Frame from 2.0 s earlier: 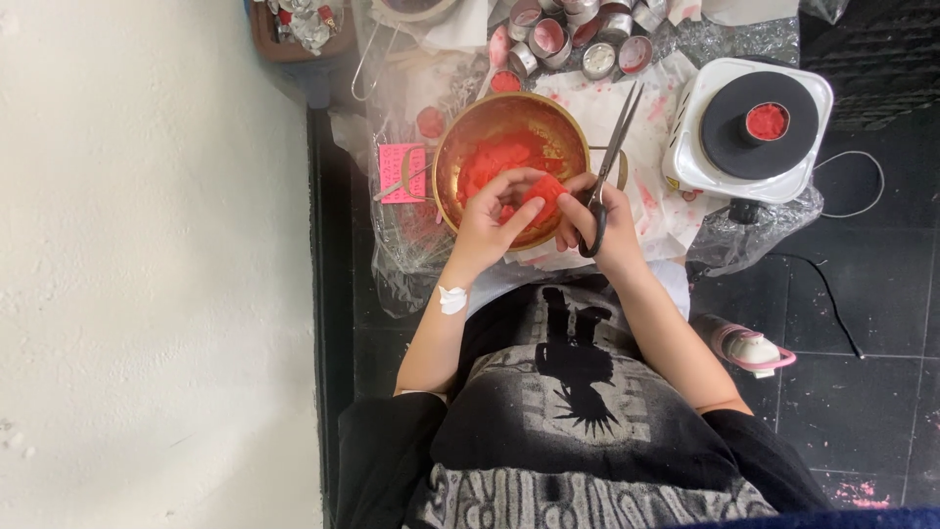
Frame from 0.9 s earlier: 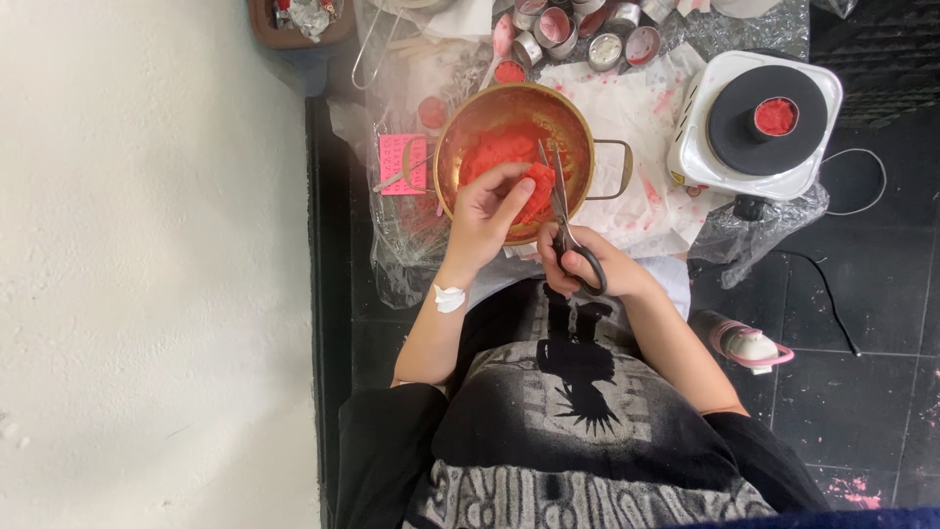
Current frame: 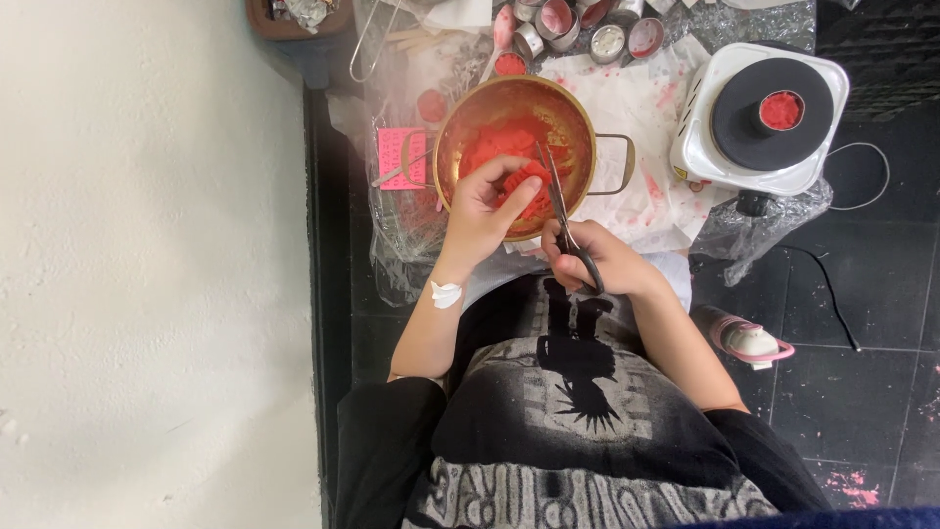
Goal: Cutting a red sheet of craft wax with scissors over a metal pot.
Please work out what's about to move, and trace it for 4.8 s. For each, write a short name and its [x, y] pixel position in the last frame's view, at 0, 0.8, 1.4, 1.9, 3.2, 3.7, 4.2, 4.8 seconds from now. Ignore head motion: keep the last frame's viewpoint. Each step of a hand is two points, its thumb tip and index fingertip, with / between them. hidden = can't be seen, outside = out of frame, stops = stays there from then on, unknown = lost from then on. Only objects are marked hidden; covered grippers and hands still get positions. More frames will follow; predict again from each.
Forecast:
black-handled scissors: [564, 225] [566, 225] [563, 230] [566, 225] [559, 236] [560, 236] [558, 237] [560, 246]
red wax sheet: [529, 182] [526, 173] [521, 174] [525, 173] [525, 160] [528, 164] [530, 168] [519, 173]
left hand: [534, 186]/[534, 168] [518, 175]/[528, 160] [514, 168]/[528, 145] [511, 187]/[505, 139] [509, 176]/[497, 142] [511, 181]/[501, 147] [512, 185]/[503, 152] [509, 175]/[506, 149]
right hand: [562, 263]/[566, 264] [562, 264]/[569, 267] [565, 269]/[572, 271] [565, 269]/[571, 267] [564, 282]/[565, 273] [560, 276]/[568, 272] [553, 281]/[569, 274] [554, 288]/[577, 278]

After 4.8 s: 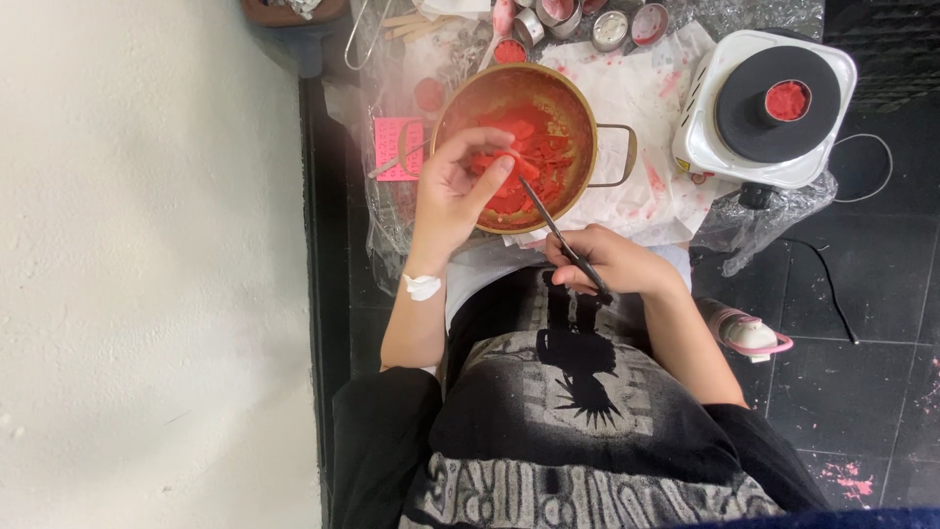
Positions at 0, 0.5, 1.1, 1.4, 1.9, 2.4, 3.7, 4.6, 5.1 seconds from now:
left hand: [508, 165]/[506, 138] [468, 133]/[456, 89] [520, 183]/[515, 157] [522, 184]/[521, 155] [530, 190]/[532, 163] [531, 184]/[529, 162] [516, 179]/[524, 147] [516, 180]/[529, 155] [436, 102]/[439, 83]
right hand: [554, 280]/[577, 271] [563, 269]/[577, 264] [573, 277]/[588, 270] [568, 278]/[584, 270] [567, 275]/[580, 270] [565, 273]/[582, 269] [567, 274]/[580, 269] [569, 266]/[592, 266] [564, 261]/[585, 262]

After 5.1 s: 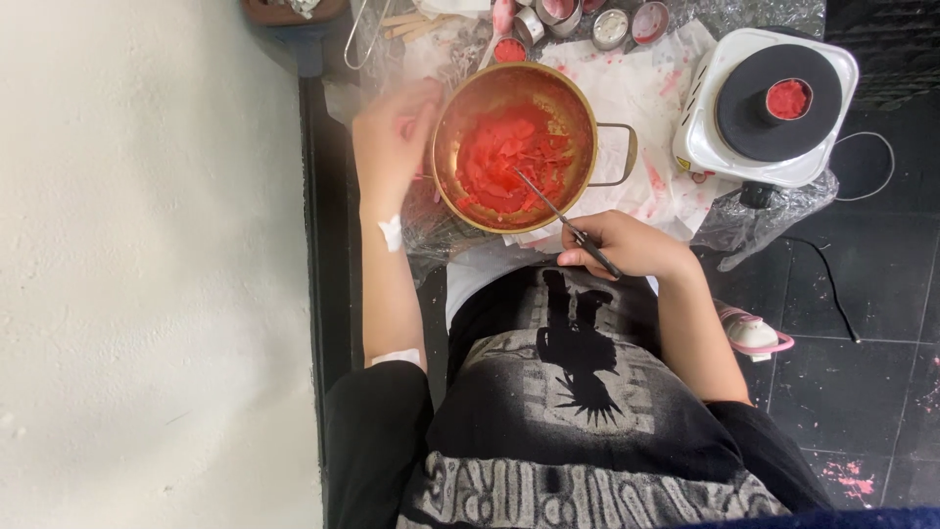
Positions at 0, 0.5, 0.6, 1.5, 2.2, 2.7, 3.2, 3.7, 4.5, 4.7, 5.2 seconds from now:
red wax sheet: hidden hidden hidden [520, 163] [521, 145] [540, 179] [510, 139] [523, 148] [536, 152] stops
left hand: [432, 104]/[435, 85] [420, 85]/[419, 69] [416, 84]/[416, 69] [507, 166]/[503, 162] [509, 154]/[487, 125] [534, 188]/[532, 162] [503, 153]/[500, 138] [517, 162]/[520, 155] [528, 175]/[532, 178] stops
right hand: [561, 260]/[582, 261] [558, 261]/[580, 262] [557, 261]/[581, 263] [571, 240]/[556, 233] [540, 259]/[541, 254] [554, 241]/[552, 239] [554, 256]/[541, 246] [537, 258]/[542, 261] [543, 262]/[553, 265] stops

